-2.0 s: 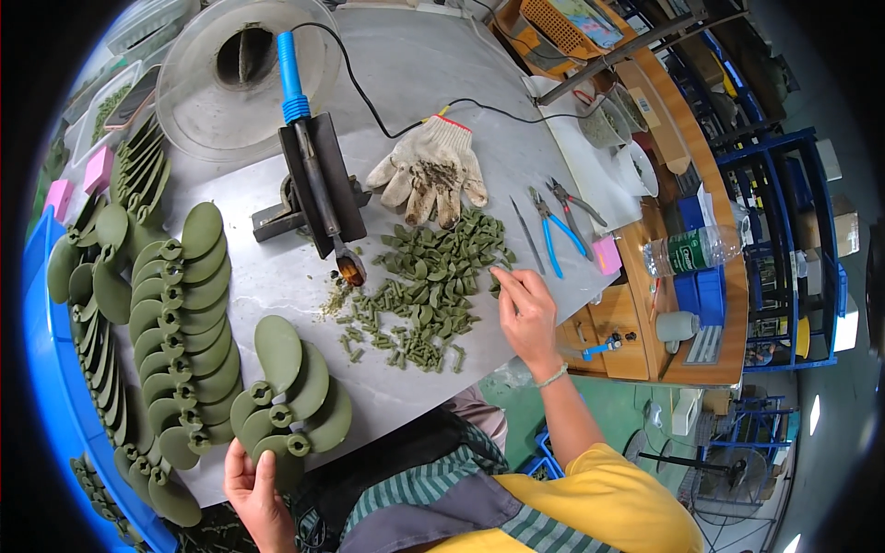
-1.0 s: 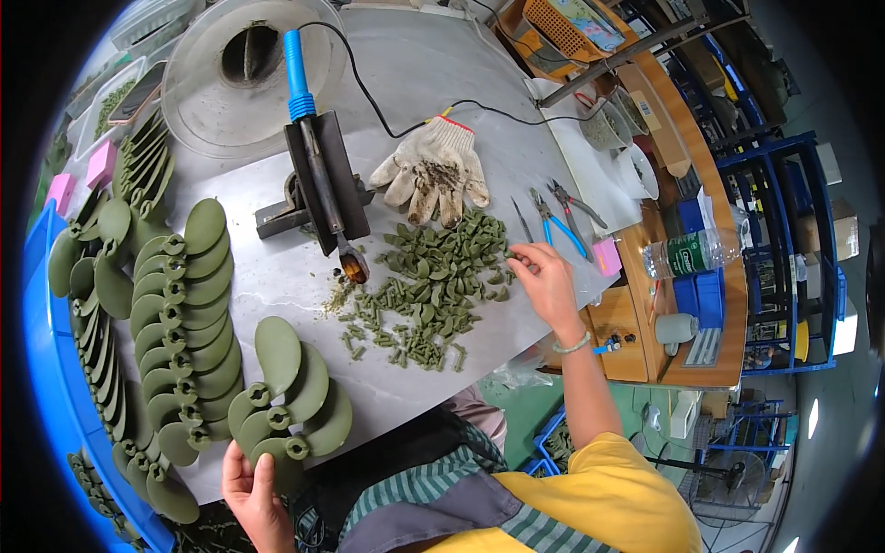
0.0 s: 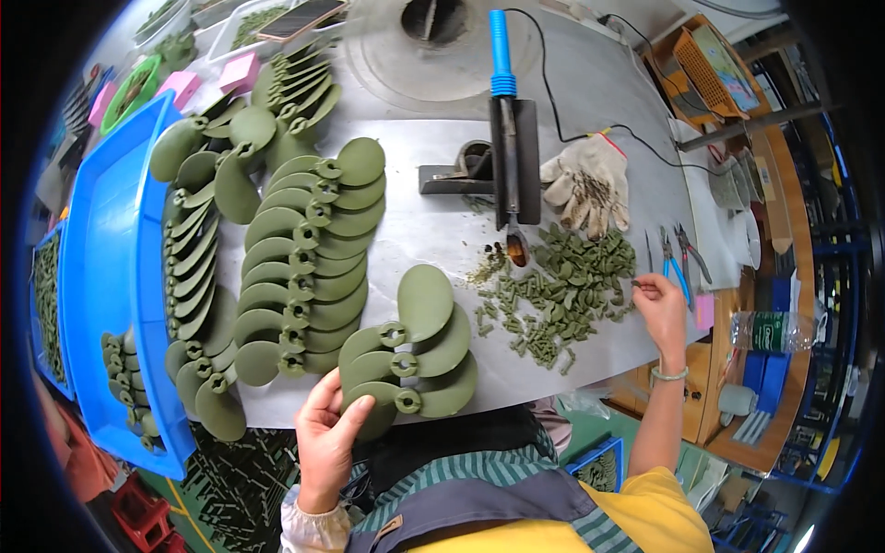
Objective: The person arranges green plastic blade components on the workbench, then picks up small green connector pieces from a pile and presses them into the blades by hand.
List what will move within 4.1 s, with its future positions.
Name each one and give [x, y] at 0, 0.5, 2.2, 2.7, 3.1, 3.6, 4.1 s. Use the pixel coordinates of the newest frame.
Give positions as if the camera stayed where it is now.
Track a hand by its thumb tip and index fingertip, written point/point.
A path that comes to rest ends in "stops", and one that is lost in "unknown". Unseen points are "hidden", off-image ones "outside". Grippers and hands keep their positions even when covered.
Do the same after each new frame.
stack of three green propeller blades: [404, 362] [418, 362] hidden hidden [450, 352] stops
small green connector piece: [633, 282] [601, 270] [521, 249] [521, 247] [507, 263] [486, 285] [455, 305]
right hand: [636, 291]/[640, 283] [601, 284]/[605, 265] [533, 261]/[537, 245] [533, 259]/[539, 242] unknown

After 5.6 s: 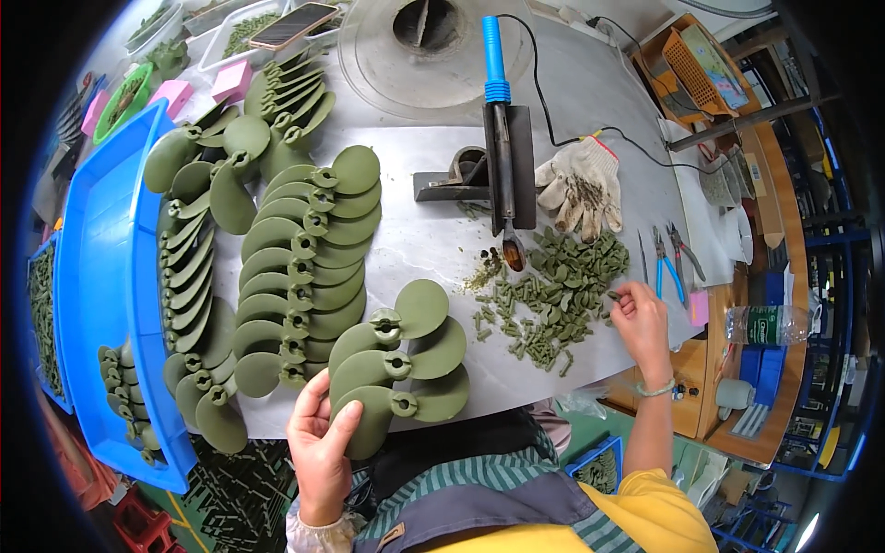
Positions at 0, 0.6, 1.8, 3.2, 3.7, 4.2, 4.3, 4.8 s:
stack of three green propeller blades: [396, 365] [406, 398] [369, 389] [429, 302] stops
small green connector piece: hidden hidden hidden [516, 256] [516, 254] [515, 253] [514, 253] [436, 285]
left hand: [356, 406]/[338, 364] [361, 432]/[338, 387] [328, 425]/[302, 379] [401, 367]/[355, 322] [403, 369]/[358, 321] [402, 366]/[358, 321] [402, 367]/[358, 321] [405, 365]/[365, 319]
right hand: [618, 303]/[623, 295] [622, 302]/[627, 293] [617, 300]/[623, 293] [531, 268]/[534, 252] unknown

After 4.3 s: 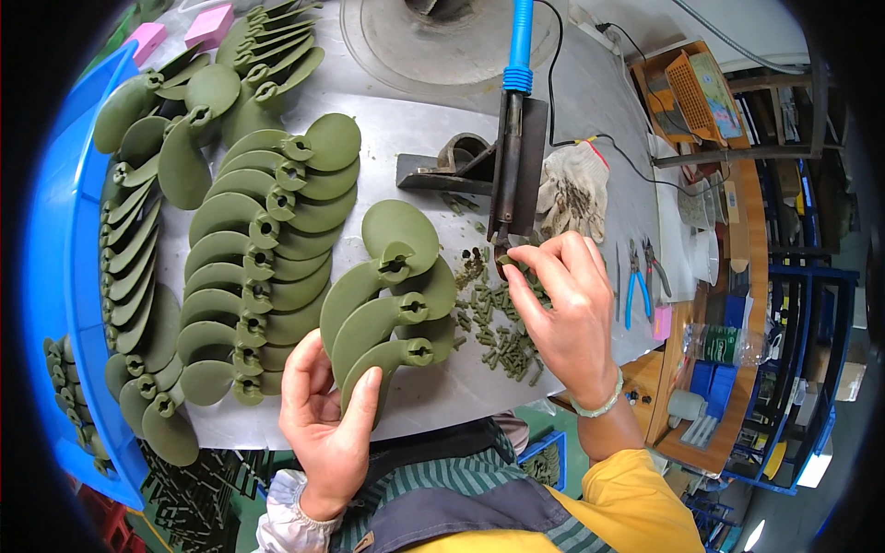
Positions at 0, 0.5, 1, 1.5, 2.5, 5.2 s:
stack of three green propeller blades: [407, 307] [403, 308] [403, 308] [358, 312] [353, 308] [387, 283]
small green connector piece: [505, 260] [422, 293] [414, 293] hidden hidden hidden
small green connector piece: hidden hidden hidden hidden [581, 323] [505, 259]
left hand: [373, 378]/[323, 324] [377, 378]/[332, 323] [379, 378]/[336, 323] [321, 385]/[276, 332] [323, 381]/[275, 332] [356, 361]/[303, 308]
right hand: [518, 274]/[524, 257] [449, 303]/[441, 281] [448, 303]/[438, 280] [586, 330]/[594, 327] [592, 331]/[592, 325] [518, 272]/[524, 255]

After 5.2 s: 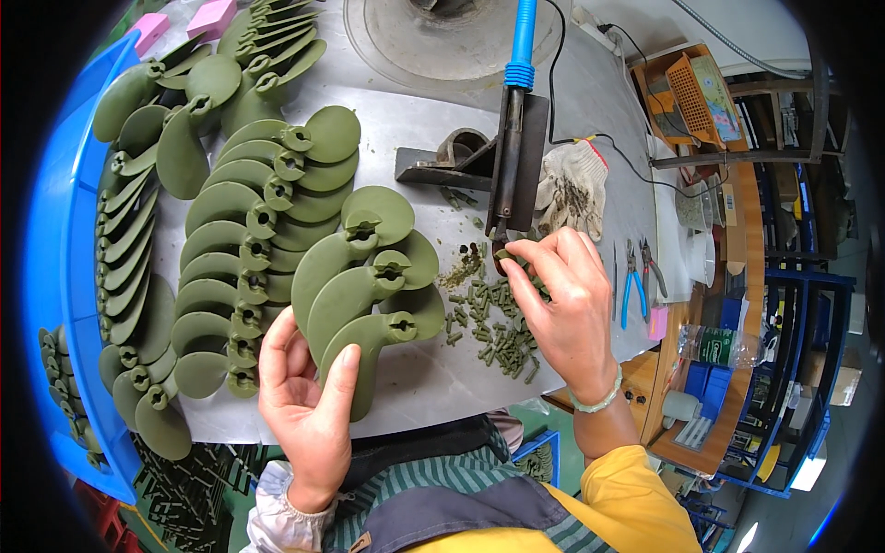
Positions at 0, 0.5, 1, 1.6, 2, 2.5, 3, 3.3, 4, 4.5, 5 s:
stack of three green propeller blades: [383, 276] [380, 277] [377, 280] [363, 349] [384, 474] [370, 465] [339, 467] [293, 434] [263, 414] [265, 409] [248, 367]
stack of three green propeller blades: [144, 382] [144, 382] [144, 382] [144, 382] [144, 382] [144, 382] [144, 382] [144, 382] [144, 382] [150, 375] [128, 457]
small green connector piece: [502, 254] [452, 288] [404, 312] hidden hidden hidden hidden hidden hidden hidden hidden
left hand: [350, 355]/[298, 301] [354, 354]/[302, 301] [358, 355]/[307, 300] [312, 408]/[277, 346] [364, 458]/[357, 405] [189, 295]/[163, 230] [188, 153]/[164, 149] [147, 279]/[131, 253] [168, 433]/[103, 405] [150, 419]/[126, 392] [126, 495]/[95, 461]
right hand: [516, 268]/[521, 251] [476, 297]/[474, 275] [430, 322]/[428, 297] [527, 339]/[534, 322] [395, 465]/[384, 407] [383, 396]/[361, 391] [368, 415]/[351, 416] [337, 400]/[320, 398] [321, 382]/[302, 374] [325, 374]/[307, 368] [302, 336]/[291, 334]

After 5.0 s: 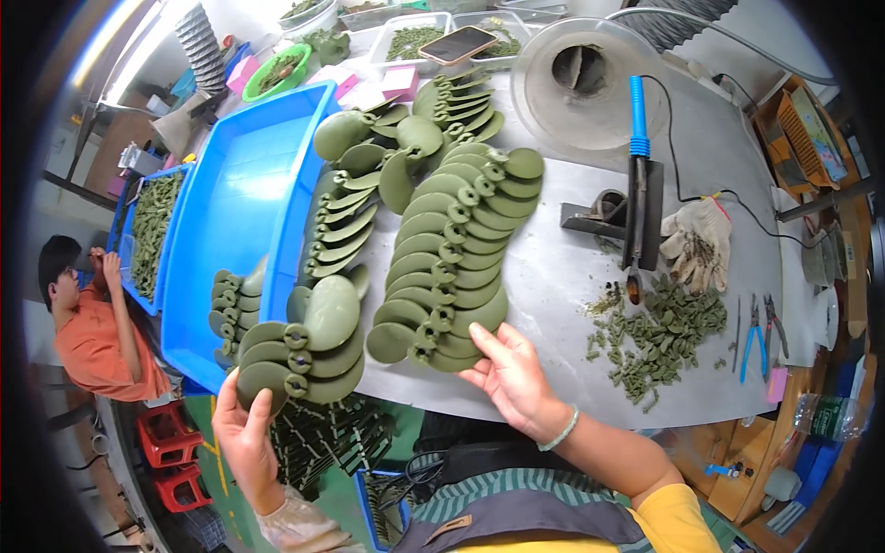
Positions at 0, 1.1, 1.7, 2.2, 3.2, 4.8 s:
stack of three green propeller blades: [299, 361] [529, 369] [545, 362] [538, 359] [557, 317] hidden
small green connector piece: hidden hidden [686, 368] [688, 354] [636, 288] [633, 286]
left hand: [267, 392]/[250, 361] [468, 383]/[460, 347] [490, 383]/[485, 346] [488, 392]/[476, 349] [512, 370]/[481, 317] unknown
right hand: [477, 326]/[467, 325] [681, 364]/[686, 354] [692, 379]/[694, 366] [691, 365]/[694, 350] [647, 302]/[652, 287] [644, 297]/[649, 283]

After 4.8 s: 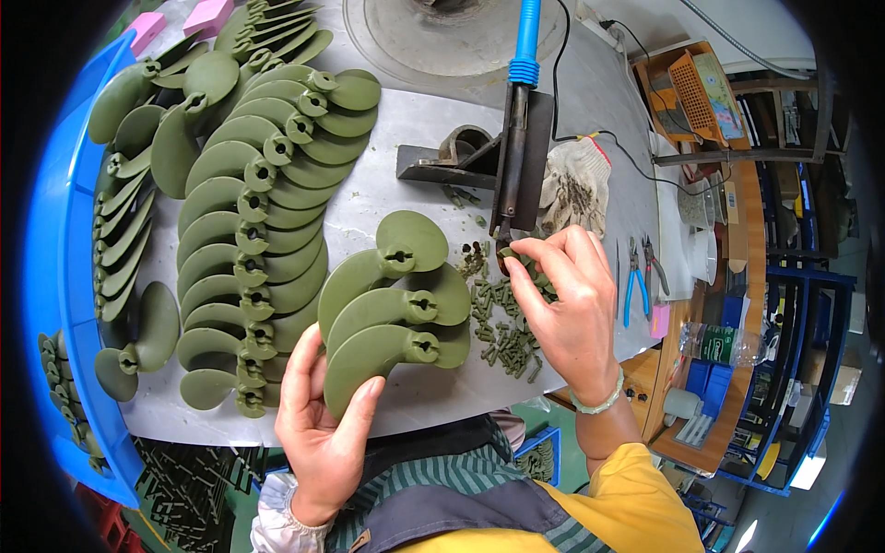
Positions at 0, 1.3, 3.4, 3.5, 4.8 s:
stack of three green propeller blades: hidden [414, 308] [396, 347] [400, 342] [407, 331]
small green connector piece: hidden hidden [524, 267] [516, 261] [506, 253]
right hand: [520, 266]/[526, 249] [541, 320]/[540, 308] [535, 289]/[541, 268] [528, 279]/[536, 261] [520, 269]/[527, 250]

